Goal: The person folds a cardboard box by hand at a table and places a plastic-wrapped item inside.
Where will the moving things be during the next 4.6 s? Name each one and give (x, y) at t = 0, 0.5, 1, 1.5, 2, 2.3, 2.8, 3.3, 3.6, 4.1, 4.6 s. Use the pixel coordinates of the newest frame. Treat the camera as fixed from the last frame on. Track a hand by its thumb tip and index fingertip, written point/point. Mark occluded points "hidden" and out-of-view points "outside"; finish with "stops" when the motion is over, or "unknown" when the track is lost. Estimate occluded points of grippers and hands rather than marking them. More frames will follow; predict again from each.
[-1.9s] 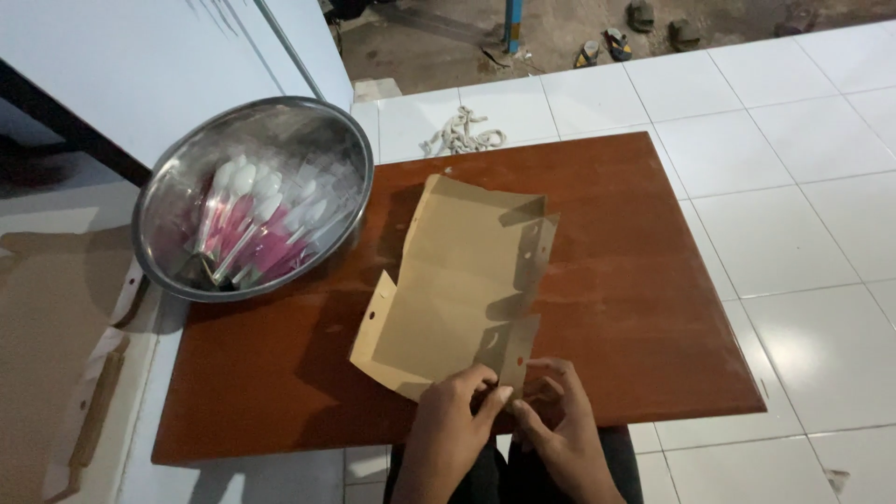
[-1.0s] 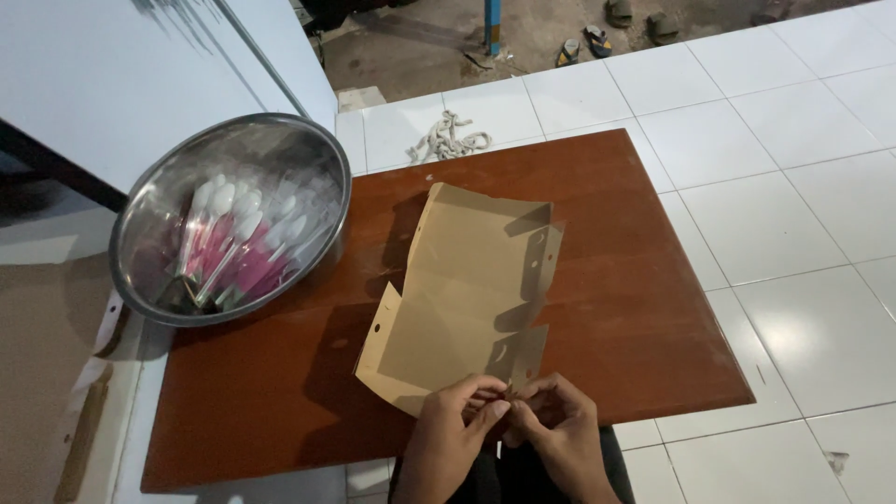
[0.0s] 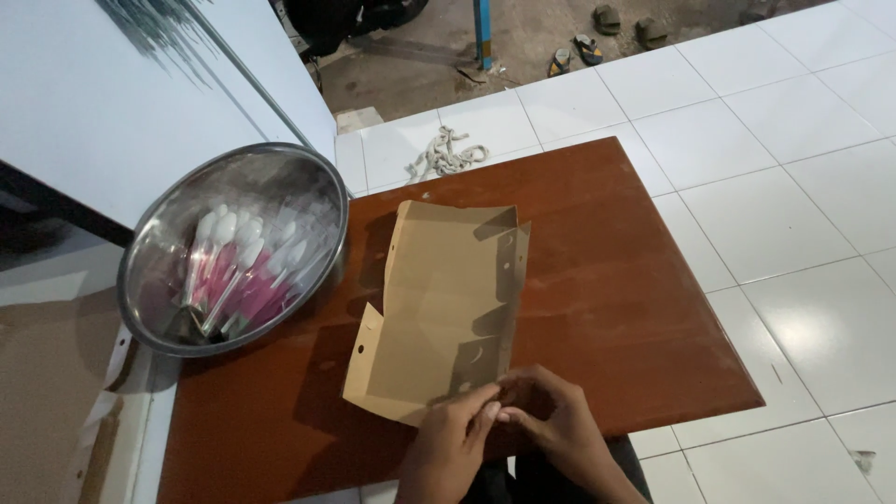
brown cardboard box: (442, 308) (426, 309) (432, 299) (458, 284) (511, 228) (507, 195) (521, 197) (534, 213) (528, 224) (532, 220) (539, 220)
left hand: (496, 401)/(500, 386) (457, 384)/(469, 350) (398, 379)/(355, 308) (407, 331)/(377, 301) (419, 235)/(427, 239) (430, 227)/(439, 236) (433, 227)/(440, 243) (439, 226)/(441, 237) (439, 227)/(439, 243) stops
right hand: (496, 410)/(500, 384) (505, 395)/(493, 350) (488, 326)/(473, 284) (384, 275)/(386, 269) (443, 213)/(440, 202) (447, 210)/(440, 195) (446, 228)/(445, 216) (453, 230)/(451, 215) (460, 227)/(463, 199) (465, 235)/(461, 214) (475, 238)/(466, 224)

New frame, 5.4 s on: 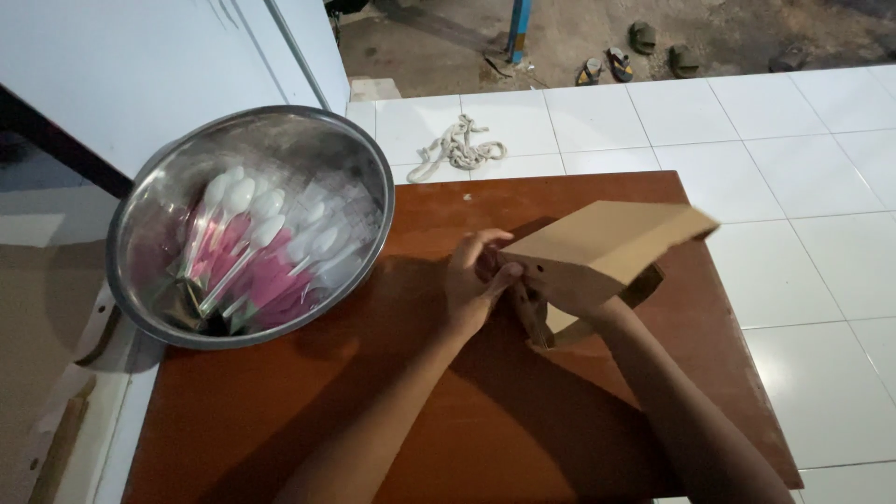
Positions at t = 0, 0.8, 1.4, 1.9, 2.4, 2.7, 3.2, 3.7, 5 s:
brown cardboard box: (599, 263) (510, 223) (480, 193) (436, 186) (429, 224) (428, 235) (422, 241) (415, 243) (541, 223)
left hand: (526, 263)/(509, 235) (455, 217)/(450, 228) (523, 264)/(523, 242) (491, 231)/(462, 200) (489, 243)/(488, 221) (480, 245)/(479, 224) (460, 280)/(461, 265) (475, 278)/(479, 265) (484, 222)/(438, 174)
right hand: (528, 295)/(515, 273) (589, 238)/(591, 210) (585, 252)/(583, 197) (525, 266)/(517, 254) (540, 246)/(540, 244) (539, 248)/(541, 246) (522, 250)/(539, 262) (522, 247)/(539, 264) (608, 218)/(603, 210)

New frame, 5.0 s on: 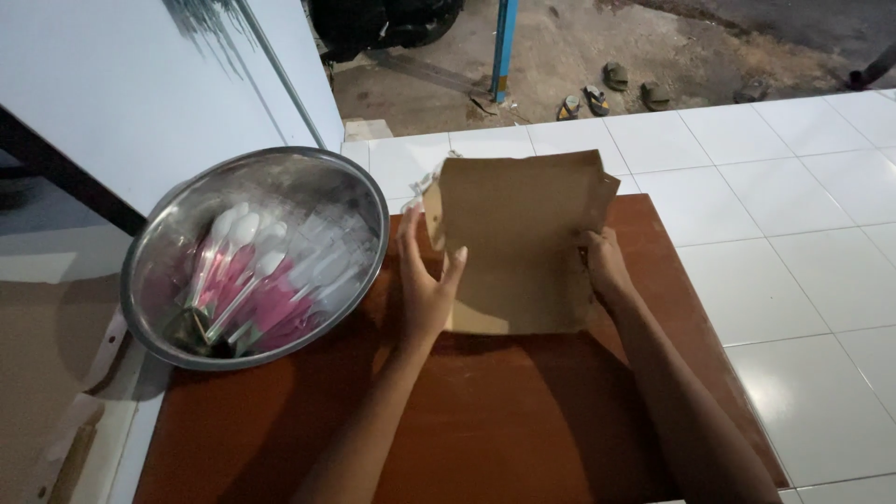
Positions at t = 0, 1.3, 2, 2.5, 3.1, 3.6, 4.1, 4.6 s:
brown cardboard box: (518, 246) (585, 295) (580, 292) (570, 282) (559, 274) (544, 279) (515, 278) (456, 275)
left hand: (461, 246)/(417, 204) (498, 276)/(494, 270) (484, 275)/(478, 280) (512, 296)/(489, 278) (525, 301)/(508, 259) (438, 261)/(444, 232) (427, 251)/(412, 205) (502, 278)/(498, 283)
right hand: (582, 240)/(579, 233) (503, 272)/(513, 280) (503, 268)/(497, 285) (503, 279)/(511, 284) (504, 289)/(499, 286) (504, 307)/(504, 300) (566, 232)/(571, 216) (511, 286)/(511, 255)

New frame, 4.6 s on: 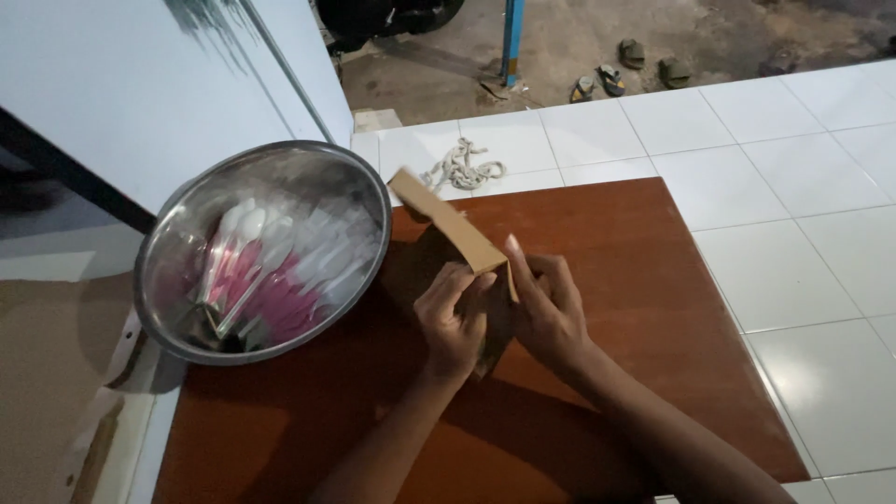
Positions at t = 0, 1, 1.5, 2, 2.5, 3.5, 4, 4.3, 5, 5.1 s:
brown cardboard box: (451, 269) (454, 264) (456, 261) (456, 263) (456, 262) (513, 283) (504, 280) stops
left hand: (498, 271)/(495, 276) (500, 273)/(496, 272) (503, 266)/(502, 276) (501, 268)/(502, 271) (507, 267)/(503, 274) (463, 242)/(443, 232) (492, 268)/(426, 215) (467, 273)/(484, 258) (472, 269)/(476, 273) (472, 270)/(474, 267)
right hand: (508, 278)/(507, 247) (504, 280)/(504, 269) (508, 278)/(520, 275) (507, 276)/(513, 264) (508, 273)/(519, 227) (558, 237)/(577, 201) (501, 288)/(482, 244) (510, 277)/(495, 263) (542, 254)/(531, 257) (540, 259)/(523, 252)

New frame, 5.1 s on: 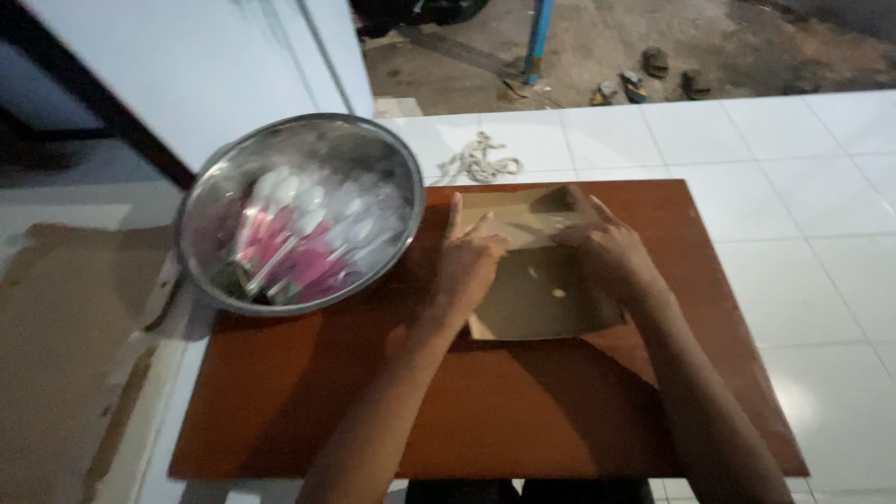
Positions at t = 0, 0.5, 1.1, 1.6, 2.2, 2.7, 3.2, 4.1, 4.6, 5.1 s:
brown cardboard box: (535, 263) (548, 258) (542, 265) (542, 270) (555, 290) stops
plastic-wrapped spoon with pink napkin: hidden hidden hidden (378, 228) (533, 170) (575, 159) (526, 208) (560, 244) (557, 231) (565, 249)
left hand: (505, 251)/(506, 248) (497, 252)/(506, 239) (473, 234)/(472, 242) (475, 240)/(475, 250) (573, 283)/(547, 251) (564, 167)/(573, 128) (516, 161)/(521, 147) (558, 194)/(540, 137) (543, 176)/(535, 171) (543, 181)/(539, 169)
right hand: (575, 245)/(558, 236) (606, 252)/(574, 234) (372, 211)/(371, 186) (383, 204)/(390, 196) (587, 151)/(591, 169) (638, 156)/(657, 142) (587, 243)/(570, 189) (598, 204)/(574, 201) (582, 185)/(573, 177) (586, 177)/(579, 159)

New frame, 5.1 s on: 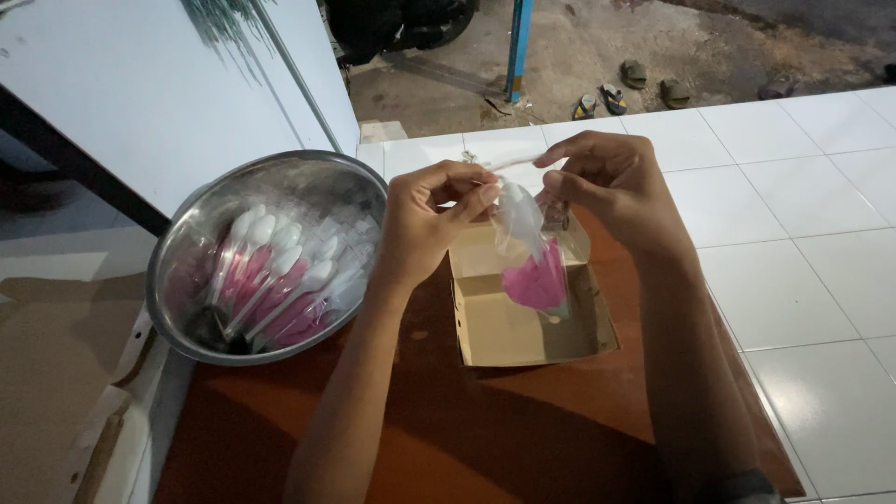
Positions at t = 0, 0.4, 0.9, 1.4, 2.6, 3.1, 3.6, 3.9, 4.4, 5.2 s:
brown cardboard box: (528, 294) (528, 294) (528, 294) (528, 294) (517, 277) (513, 268) (527, 267) (523, 298) (518, 299) (533, 282)
plastic-wrapped spoon with pink napkin: (529, 249) (536, 253) (520, 252) (522, 230) (528, 302) (518, 305) (518, 305) hidden hidden hidden
left hand: (501, 187)/(497, 176) (501, 206)/(510, 194) (493, 206)/(507, 211) (501, 211)/(500, 187) (455, 270)/(435, 242) (452, 269)/(447, 245) (455, 285)/(460, 251) (441, 277)/(455, 270) (425, 300)/(457, 277) (483, 310)/(491, 292)
right hand: (542, 181)/(535, 165) (557, 185)/(546, 186) (559, 197)/(543, 216) (546, 201)/(541, 189) (489, 335)/(481, 328) (560, 257)/(570, 221) (597, 242)/(599, 263) (580, 268)/(579, 264) (586, 293)/(584, 271) (569, 302)/(563, 236)

